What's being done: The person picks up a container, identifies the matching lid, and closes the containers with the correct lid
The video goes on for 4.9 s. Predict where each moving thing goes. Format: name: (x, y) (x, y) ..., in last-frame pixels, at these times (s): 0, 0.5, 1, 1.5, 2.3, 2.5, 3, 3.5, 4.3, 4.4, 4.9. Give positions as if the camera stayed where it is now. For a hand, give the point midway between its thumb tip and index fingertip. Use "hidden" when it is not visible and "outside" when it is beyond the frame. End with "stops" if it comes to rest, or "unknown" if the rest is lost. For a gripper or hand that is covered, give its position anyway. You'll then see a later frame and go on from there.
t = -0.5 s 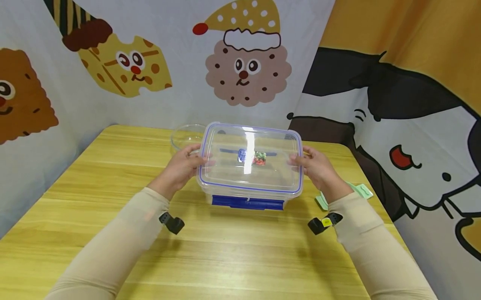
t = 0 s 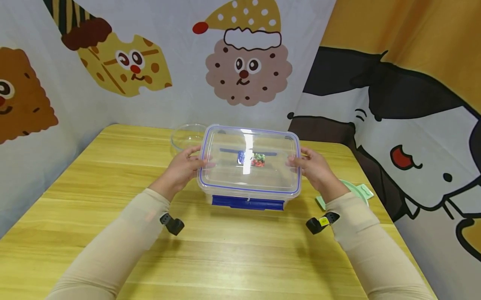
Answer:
left hand: (207, 153) (208, 155) (209, 157) (207, 157) (207, 158) (207, 158) (209, 159) (209, 161) stops
right hand: (293, 152) (292, 153) (292, 154) (291, 156) (291, 157) (290, 156) (289, 158) (289, 158) (288, 161) stops

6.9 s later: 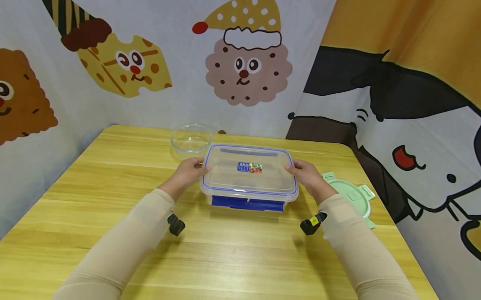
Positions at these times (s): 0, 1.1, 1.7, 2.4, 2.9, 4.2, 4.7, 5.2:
left hand: (208, 163) (209, 164) (207, 163) (212, 183) (218, 193) stops
right hand: (289, 162) (289, 162) (297, 163) (291, 178) (287, 192) (282, 204) (283, 203) (283, 200)

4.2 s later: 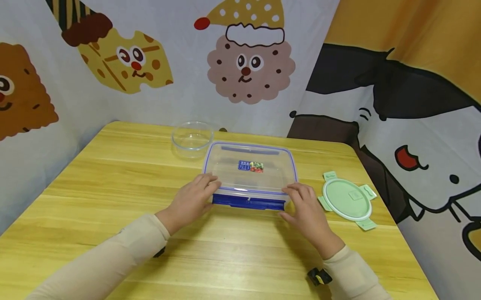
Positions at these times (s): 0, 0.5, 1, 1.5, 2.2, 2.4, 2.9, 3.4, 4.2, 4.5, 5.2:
left hand: (219, 195) (217, 194) (220, 192) (221, 192) (221, 191) (220, 191) (211, 180) (211, 180) (209, 168) (211, 163) (214, 152)
right hand: (283, 203) (284, 202) (284, 199) (284, 198) (284, 198) (286, 194) (298, 169) (297, 166) (295, 173) (297, 177) (295, 183)

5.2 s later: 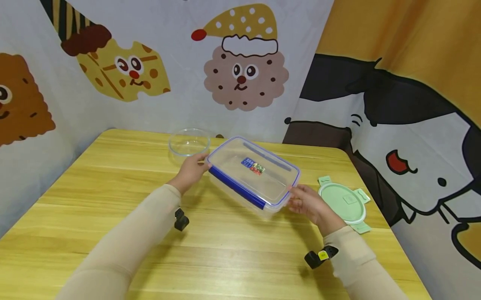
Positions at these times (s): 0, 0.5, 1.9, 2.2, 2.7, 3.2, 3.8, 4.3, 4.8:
left hand: (211, 158) (213, 152) (227, 182) (232, 181) (233, 179) (232, 175) (230, 171) (227, 168) (221, 163)
right hand: (291, 187) (288, 188) (300, 170) (300, 170) (298, 175) (297, 183) (293, 190) (287, 194) (276, 202)

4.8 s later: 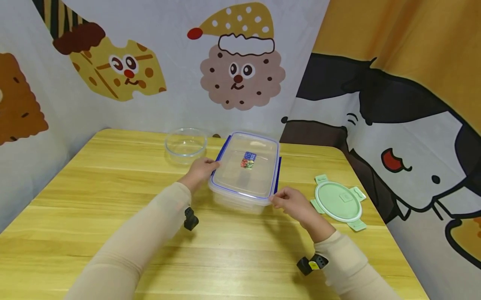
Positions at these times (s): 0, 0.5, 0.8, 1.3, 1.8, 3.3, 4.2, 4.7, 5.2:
left hand: (218, 163) (220, 160) (217, 158) (206, 166) (208, 184) (217, 188) (211, 174) (209, 168) (212, 165)
right hand: (274, 201) (266, 205) (261, 205) (276, 186) (292, 161) (289, 154) (293, 161) (292, 170) (293, 175)

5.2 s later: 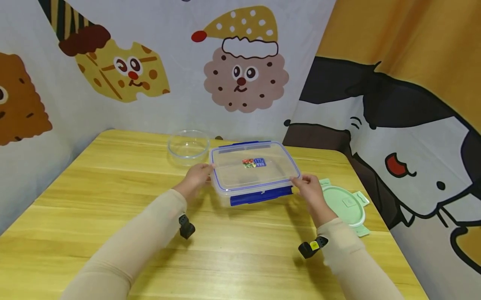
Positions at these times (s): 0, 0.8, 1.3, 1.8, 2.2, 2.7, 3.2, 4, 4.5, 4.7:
left hand: (214, 167) (214, 160) (214, 158) (210, 159) (213, 169) (221, 181) (223, 190) stops
right hand: (296, 178) (296, 190) (297, 192) (299, 189) (297, 188) (293, 192) (286, 196) stops

